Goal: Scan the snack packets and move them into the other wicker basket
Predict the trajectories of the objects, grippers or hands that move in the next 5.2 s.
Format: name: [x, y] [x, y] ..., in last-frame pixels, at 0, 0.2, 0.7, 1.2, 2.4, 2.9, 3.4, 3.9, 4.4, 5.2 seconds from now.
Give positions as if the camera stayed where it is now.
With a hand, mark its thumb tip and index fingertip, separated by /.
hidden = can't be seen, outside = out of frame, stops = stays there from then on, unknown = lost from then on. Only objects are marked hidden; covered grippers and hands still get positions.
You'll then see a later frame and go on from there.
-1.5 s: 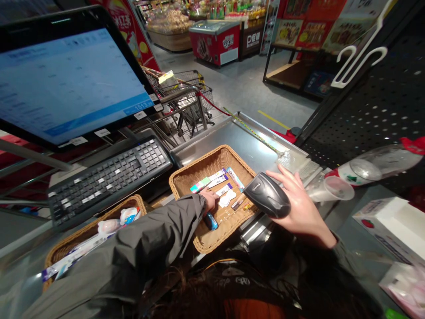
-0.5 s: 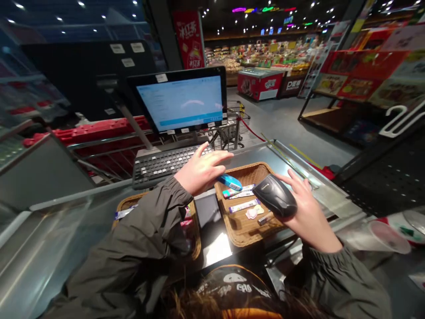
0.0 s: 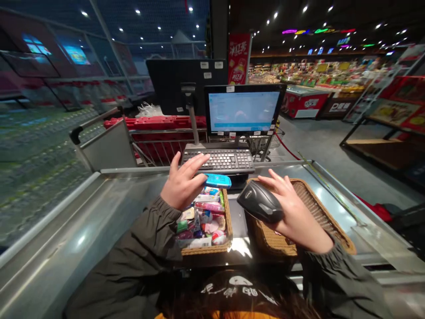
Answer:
black handheld barcode scanner: [260, 202] [239, 193] [213, 198] [211, 199] [239, 203] [301, 192] [332, 201] [324, 196] [334, 198] [268, 197]
blue snack packet: [215, 181] [199, 181] [182, 185] [181, 187] [185, 227] stops
green and pink snack packet: [261, 199] [261, 199] [261, 199] [261, 199] [261, 199] [261, 199] [266, 199] [264, 200] [281, 202] [230, 178]
left hand: [202, 181]/[204, 184] [187, 184]/[189, 185] [170, 190]/[173, 190] [170, 191]/[173, 190] [181, 220]/[183, 217] [242, 213]/[243, 207] [266, 204]/[265, 200] [264, 201]/[261, 195] [281, 206]/[275, 199] [221, 183]/[223, 173]
right hand: [266, 212]/[255, 195] [245, 206]/[234, 190] [215, 211]/[206, 195] [215, 213]/[206, 197] [244, 216]/[235, 198] [299, 204]/[298, 185] [330, 213]/[330, 192] [328, 209]/[321, 189] [333, 209]/[330, 189] [270, 210]/[262, 192]

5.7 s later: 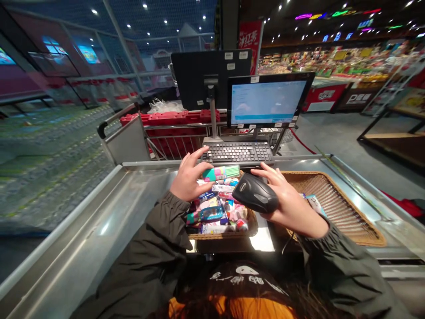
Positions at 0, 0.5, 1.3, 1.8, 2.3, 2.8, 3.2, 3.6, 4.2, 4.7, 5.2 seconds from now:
black handheld barcode scanner: [255, 193] [252, 195] [260, 194] [262, 194] [273, 191] [354, 198] [391, 202] [389, 202] [390, 203] [389, 201] [337, 194]
green and pink snack packet: [221, 173] [220, 174] [222, 181] [209, 200] stops
white and purple snack stick: [290, 209] [290, 209] [290, 209] [290, 209] [290, 209] [290, 209] [290, 209] [294, 208] [296, 212] [318, 187] [286, 170]
left hand: [212, 180]/[212, 170] [211, 181]/[212, 171] [213, 187]/[214, 178] [204, 203]/[205, 195] [205, 202]/[207, 192] [264, 196]/[267, 187] [304, 206]/[305, 193] [295, 211]/[294, 206] [297, 214]/[295, 209] [318, 179]/[318, 179] [283, 167]/[282, 169]
right hand: [259, 206]/[248, 188] [253, 208]/[247, 190] [265, 207]/[256, 190] [266, 208]/[258, 191] [279, 205]/[269, 188] [350, 211]/[352, 186] [384, 215]/[391, 190] [385, 215]/[389, 193] [386, 213]/[389, 192] [384, 212]/[391, 190] [341, 208]/[336, 192]

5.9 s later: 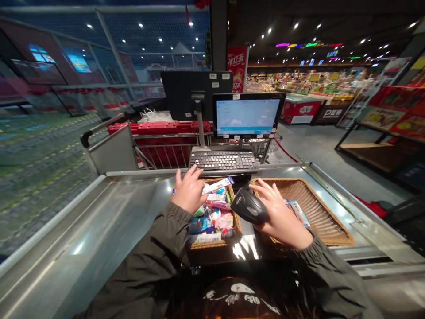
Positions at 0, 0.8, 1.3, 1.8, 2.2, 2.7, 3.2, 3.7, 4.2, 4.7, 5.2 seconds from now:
black handheld barcode scanner: [249, 206] [240, 208] [241, 207] [248, 204] [250, 203] [281, 195] [330, 202] [355, 204] [347, 200] [342, 199] [339, 199]
white and purple snack stick: [216, 185] [207, 186] [208, 186] [193, 186] [188, 194] hidden hidden hidden hidden hidden hidden
white and purple snack stick: hidden hidden hidden hidden hidden hidden [276, 206] [276, 206] [277, 208] [278, 208] [280, 215]
left hand: [204, 192]/[204, 192] [192, 193]/[193, 191] [193, 191]/[195, 189] [186, 191]/[187, 188] [188, 201]/[182, 203] [221, 194]/[219, 190] [278, 201]/[277, 194] [276, 206]/[278, 205] [272, 211]/[274, 208] [273, 210]/[274, 206] [282, 206]/[282, 205]
right hand: [259, 218]/[248, 203] [246, 221]/[238, 205] [248, 219]/[239, 203] [256, 217]/[247, 202] [258, 215]/[249, 201] [286, 206]/[279, 191] [333, 214]/[328, 198] [355, 214]/[353, 200] [349, 209]/[345, 197] [344, 207]/[339, 196] [341, 206]/[337, 194]

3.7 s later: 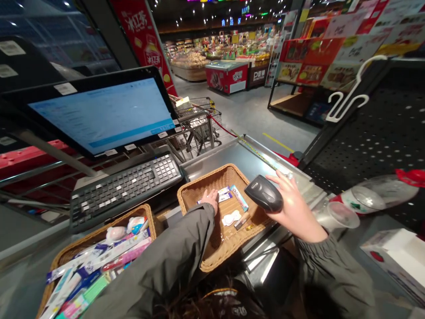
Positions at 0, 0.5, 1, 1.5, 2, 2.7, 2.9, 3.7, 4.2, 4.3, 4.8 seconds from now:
black handheld barcode scanner: [264, 194] [259, 189] [255, 190] [253, 190] [250, 191] [148, 263] [130, 284] [114, 311] [115, 304] [117, 303] [119, 304]
white and purple snack stick: [224, 197] [224, 199] [225, 199] [228, 205] [223, 182] [117, 225] [101, 240] [96, 250] [94, 251] [99, 256] [134, 277]
left hand: [216, 206]/[219, 201] [215, 212]/[217, 205] [216, 210]/[217, 203] [222, 203]/[224, 199] [206, 181]/[209, 181] [57, 271]/[58, 265] [27, 299]/[30, 290] [14, 314]/[19, 304] [17, 318]/[20, 312] [28, 318]/[29, 314] outside
right hand: [265, 206]/[262, 190] [261, 200]/[257, 186] [257, 199]/[253, 186] [254, 200]/[250, 185] [251, 202]/[247, 184] [161, 270]/[140, 255] [141, 293]/[124, 277] outside/[107, 301] [130, 317]/[112, 298] [129, 317]/[113, 297] [131, 317]/[115, 297]

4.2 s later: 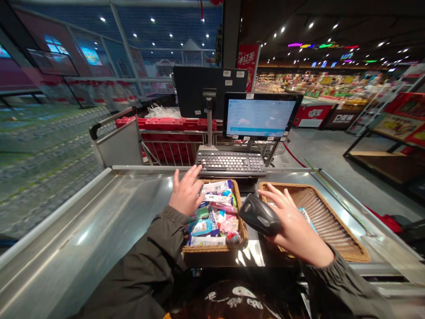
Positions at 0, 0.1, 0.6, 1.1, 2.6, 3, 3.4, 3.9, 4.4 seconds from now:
black handheld barcode scanner: [259, 214] [260, 214] [258, 216] [263, 219] [373, 224] [364, 222] [359, 218] stops
white and purple snack stick: [214, 186] [213, 191] [219, 220] [227, 226] hidden hidden hidden hidden hidden
white and purple snack stick: [304, 199] [304, 199] [304, 199] [304, 199] [304, 199] [296, 198] [305, 205] [308, 209] [316, 205]
left hand: [202, 192]/[203, 190] [201, 196]/[201, 195] [207, 223]/[208, 219] [226, 235]/[222, 227] [294, 216]/[295, 212] [293, 206]/[290, 206] [291, 214]/[291, 212] [296, 212]/[296, 213] [299, 215]/[301, 217]
right hand: [269, 226]/[258, 210] [268, 226]/[258, 210] [266, 227]/[256, 211] [271, 230]/[262, 213] [374, 235]/[368, 218] [366, 232]/[360, 216] [359, 227]/[354, 211] [358, 226]/[356, 211] [358, 225]/[355, 208]

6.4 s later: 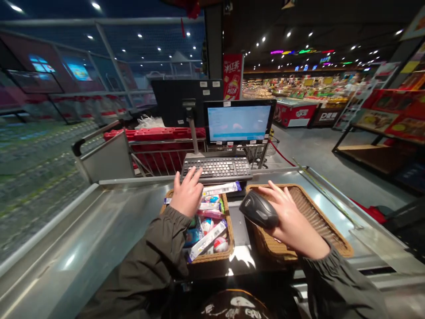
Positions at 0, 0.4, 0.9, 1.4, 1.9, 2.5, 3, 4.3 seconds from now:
black handheld barcode scanner: [258, 209] [233, 217] [228, 218] [235, 214] [244, 215] [313, 223] [354, 237] [354, 230]
white and purple snack stick: [220, 189] [201, 194] [197, 195] [193, 196] [200, 195] stops
small white and pink snack packet: [284, 237] [284, 237] [284, 237] [284, 237] [284, 237] [284, 237] [284, 237] [298, 206]
left hand: [200, 194]/[202, 193] [176, 202]/[178, 200] unknown
right hand: [267, 219]/[255, 201] [243, 229]/[231, 213] [236, 229]/[226, 212] [242, 227]/[232, 210] [253, 227]/[242, 206] [313, 236]/[309, 218] [358, 253]/[349, 231] [354, 240]/[350, 223]

